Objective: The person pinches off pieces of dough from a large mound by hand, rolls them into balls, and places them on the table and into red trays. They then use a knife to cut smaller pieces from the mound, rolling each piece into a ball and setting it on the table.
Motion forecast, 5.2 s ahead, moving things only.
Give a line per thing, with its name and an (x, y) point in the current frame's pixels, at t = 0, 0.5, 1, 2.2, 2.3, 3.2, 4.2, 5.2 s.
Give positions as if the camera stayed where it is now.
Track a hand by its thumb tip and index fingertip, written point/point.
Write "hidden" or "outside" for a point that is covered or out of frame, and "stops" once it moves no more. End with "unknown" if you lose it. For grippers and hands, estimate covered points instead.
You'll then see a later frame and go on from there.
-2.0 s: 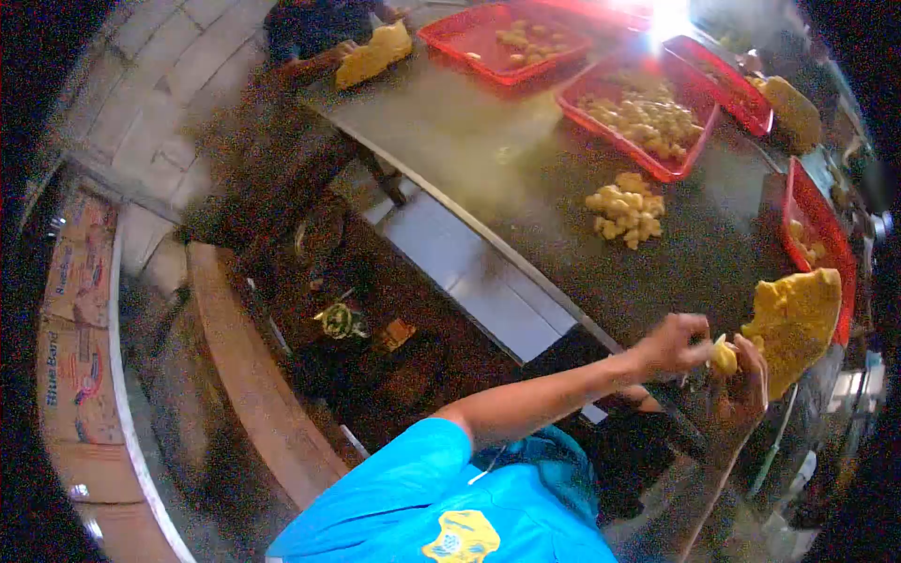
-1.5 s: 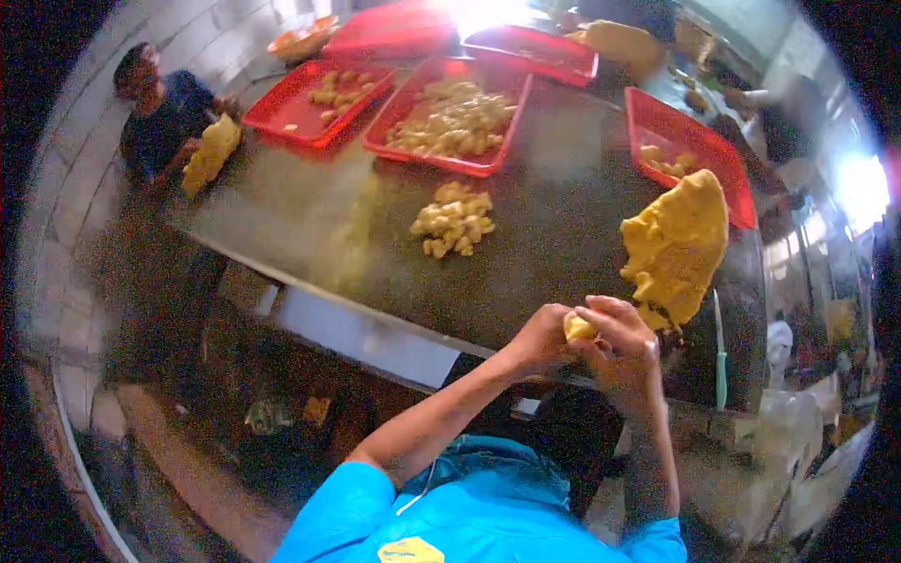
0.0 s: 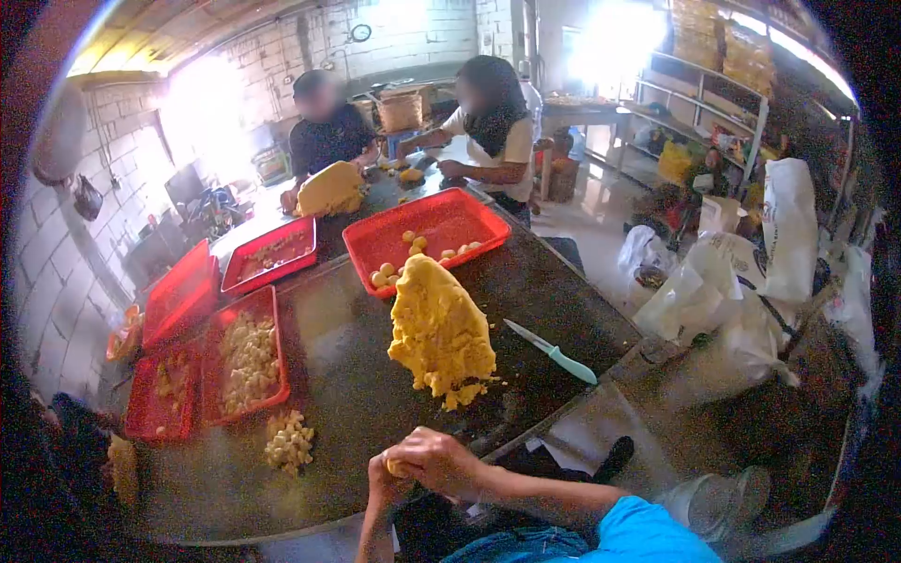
pale yellow dough ball: (397, 466) hidden hidden (405, 461) (404, 461) (370, 462) (402, 468) (396, 472)
left hand: (418, 468)/(415, 457) (413, 460)/(410, 459) (408, 460)/(405, 462) (433, 459)/(412, 448) (432, 460)/(414, 448) (396, 448)/(384, 447) (421, 461)/(414, 454) (388, 450)/(402, 467)
right hand: (397, 472)/(397, 468) (404, 470)/(401, 466) (410, 476)/(396, 451) (466, 403)/(458, 399) (444, 419)/(439, 414) (429, 490)/(407, 457) (400, 463)/(386, 446) (459, 405)/(449, 391)

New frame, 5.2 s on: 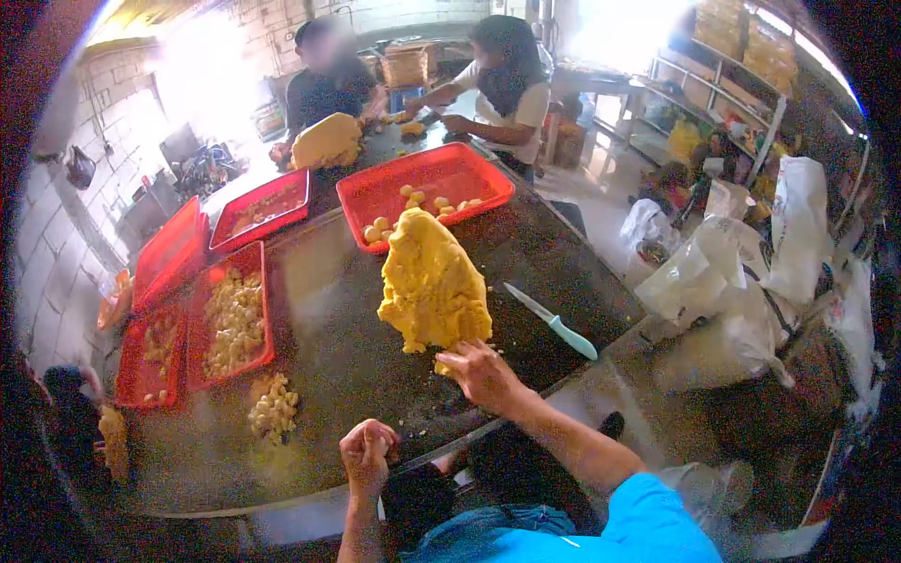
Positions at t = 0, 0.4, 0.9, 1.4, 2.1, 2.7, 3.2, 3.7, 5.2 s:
pale yellow dough ball: (381, 445) (385, 432) (382, 435) (382, 444) (383, 445) (383, 444) (364, 443) (370, 443) (329, 378)
small yellow dough lump: (443, 366) (436, 377) (441, 376) (443, 376) (447, 376) (445, 377) (444, 375) (444, 373) (434, 407)
left hand: (374, 421)/(388, 440) (412, 429)/(390, 414) (391, 419)/(392, 426) (397, 448)/(367, 411) (380, 444)/(372, 427) (375, 440)/(365, 423) (366, 431)/(347, 390) (350, 405)/(346, 388) (311, 478)/(306, 476)
right hand: (452, 374)/(441, 358) (441, 384)/(434, 369) (445, 382)/(439, 367) (445, 381)/(440, 365) (447, 381)/(442, 365) (446, 380)/(443, 365) (446, 381)/(442, 366) (445, 382)/(442, 361) (440, 409)/(432, 396)

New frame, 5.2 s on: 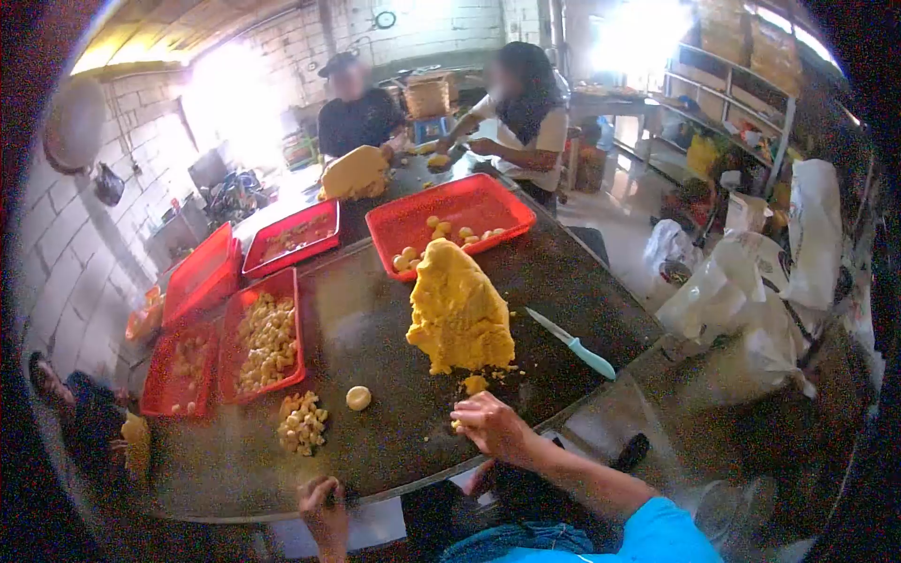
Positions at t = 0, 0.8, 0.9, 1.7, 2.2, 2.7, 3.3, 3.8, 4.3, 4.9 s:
pale yellow dough ball: hidden hidden hidden hidden hidden (360, 468) (373, 469) (383, 470) (432, 435) (414, 441)
small yellow dough lump: (458, 424) hidden hidden (422, 432) (462, 414) (464, 419) hidden hidden (478, 416) hidden
left hand: (335, 488)/(330, 487) (379, 481)/(376, 472) (381, 483)/(375, 474) (382, 405)/(389, 415) (387, 399)/(394, 413) (395, 425)/(396, 422) (408, 445)/(396, 448) (370, 467)/(366, 463) (419, 425)/(425, 418) (447, 446)/(435, 436)
right hand: (463, 425)/(456, 413) (472, 410)/(470, 402) (476, 404)/(476, 397) (430, 423)/(427, 415) (463, 420)/(456, 401) (466, 428)/(457, 418) (485, 419)/(482, 413) (499, 409)/(495, 394) (483, 417)/(477, 406) (417, 449)/(407, 432)

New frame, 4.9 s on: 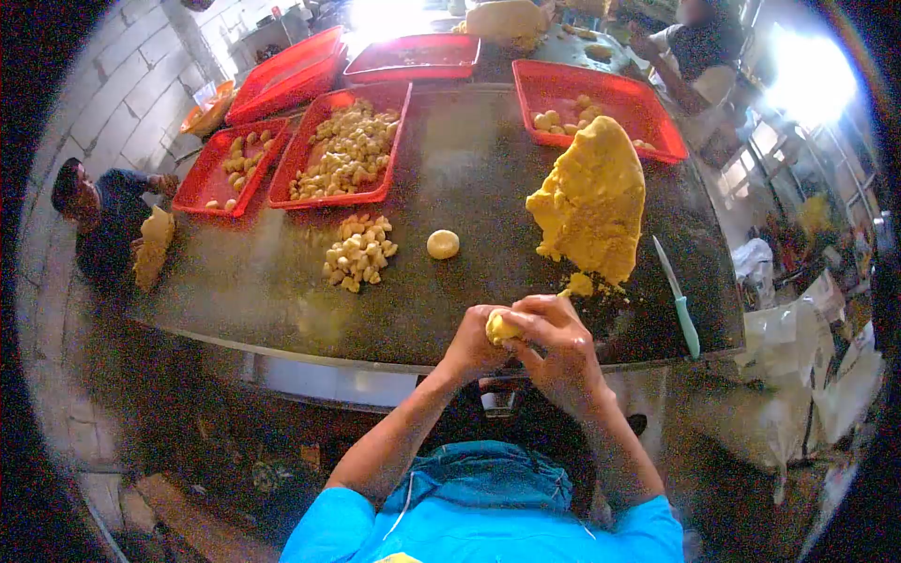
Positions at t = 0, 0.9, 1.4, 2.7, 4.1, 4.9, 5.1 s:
pale yellow dough ball: (501, 327) hidden hidden (494, 340) (482, 346) (488, 363) hidden
small yellow dough lump: hidden hidden hidden hidden (580, 308) (579, 285) (579, 284)
left hand: (528, 346)/(518, 329) (526, 351)/(516, 338) (526, 358)/(524, 342) (508, 318)/(507, 332) (496, 355)/(494, 312) (485, 362)/(490, 336) (491, 345)/(497, 309)
right hand: (508, 342)/(509, 316) (507, 345)/(508, 338) (506, 352)/(507, 343) (600, 270)/(602, 263) (578, 318)/(581, 297) (579, 294)/(582, 278) (578, 294)/(583, 278)

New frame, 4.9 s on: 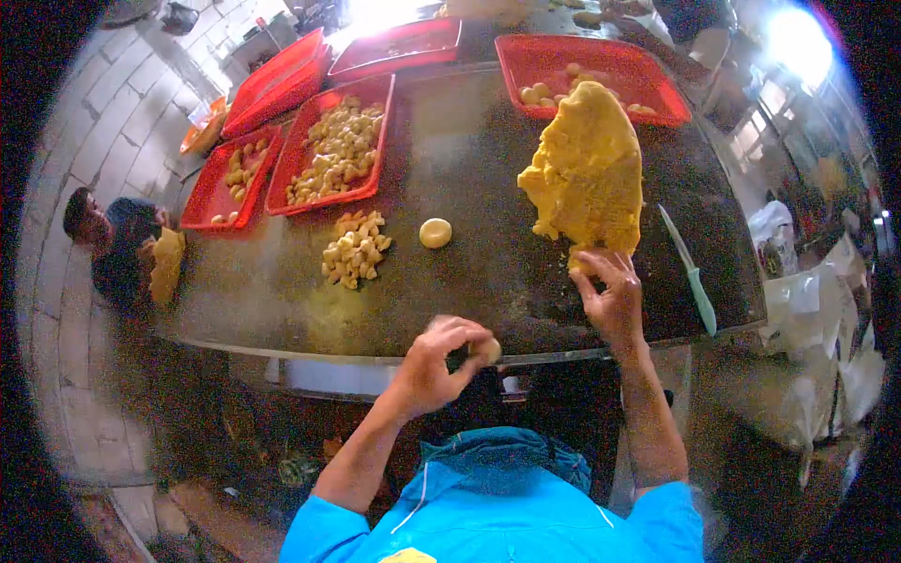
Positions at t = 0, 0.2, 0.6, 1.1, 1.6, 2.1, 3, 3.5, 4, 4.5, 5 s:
pale yellow dough ball: (487, 350) hidden hidden hidden (464, 201) stops
small yellow dough lump: (577, 263) (577, 262) (577, 263) (576, 255) (577, 263) (573, 298) (641, 266) hidden hidden hidden (580, 299)
left hand: (481, 351)/(484, 324) (482, 333)/(484, 296) (535, 291)/(509, 237) (484, 288)/(488, 260) (354, 252)/(352, 239) (394, 290)/(394, 286) (444, 313)/(436, 304) (490, 276)/(477, 279) (524, 297)/(510, 282) (432, 233)/(444, 247) (482, 292)/(473, 284)
right hand: (577, 272)/(580, 255) (577, 272)/(581, 256) (578, 274)/(581, 257) (578, 270)/(579, 257) (577, 277)/(580, 262) (578, 304)/(583, 285) (640, 278)/(639, 271) (599, 278)/(603, 266) (587, 297)/(589, 289) (593, 286)/(595, 267) (579, 306)/(585, 283)

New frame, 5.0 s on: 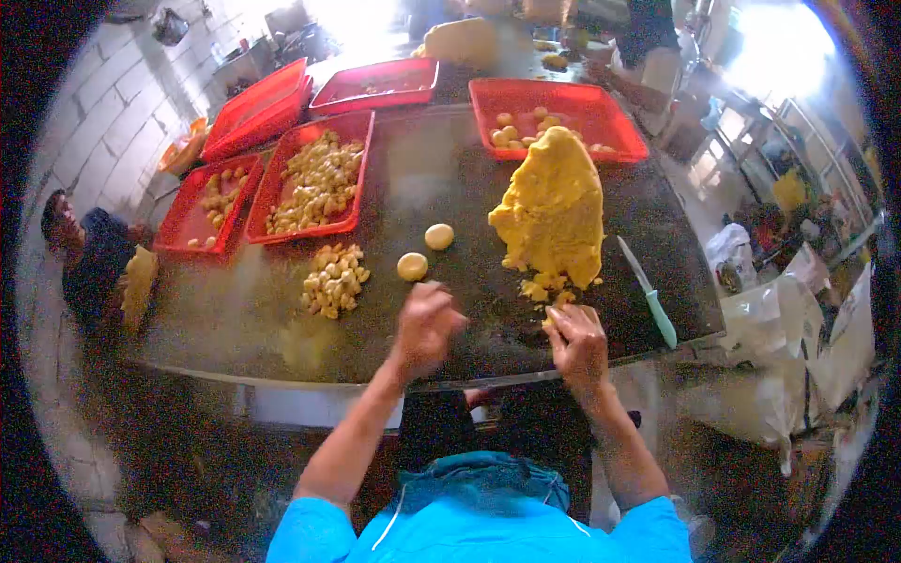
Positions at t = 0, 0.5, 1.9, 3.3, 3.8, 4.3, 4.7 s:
flattened pale dough piece: (412, 359) (404, 360) (457, 335) hidden hidden (467, 355) (468, 350)
small yellow dough lump: (549, 324) (532, 331) hidden hidden hidden hidden hidden
left hand: (461, 319)/(451, 313) (503, 357)/(469, 342) (453, 308)/(469, 306) (482, 355)/(476, 342) (495, 359)/(489, 346) stops
right hand: (548, 330)/(553, 309) (537, 330)/(537, 319) (470, 342)/(464, 317) (469, 354)/(475, 356) (475, 367)/(468, 336) (535, 307)/(549, 273) (562, 301)/(563, 293)

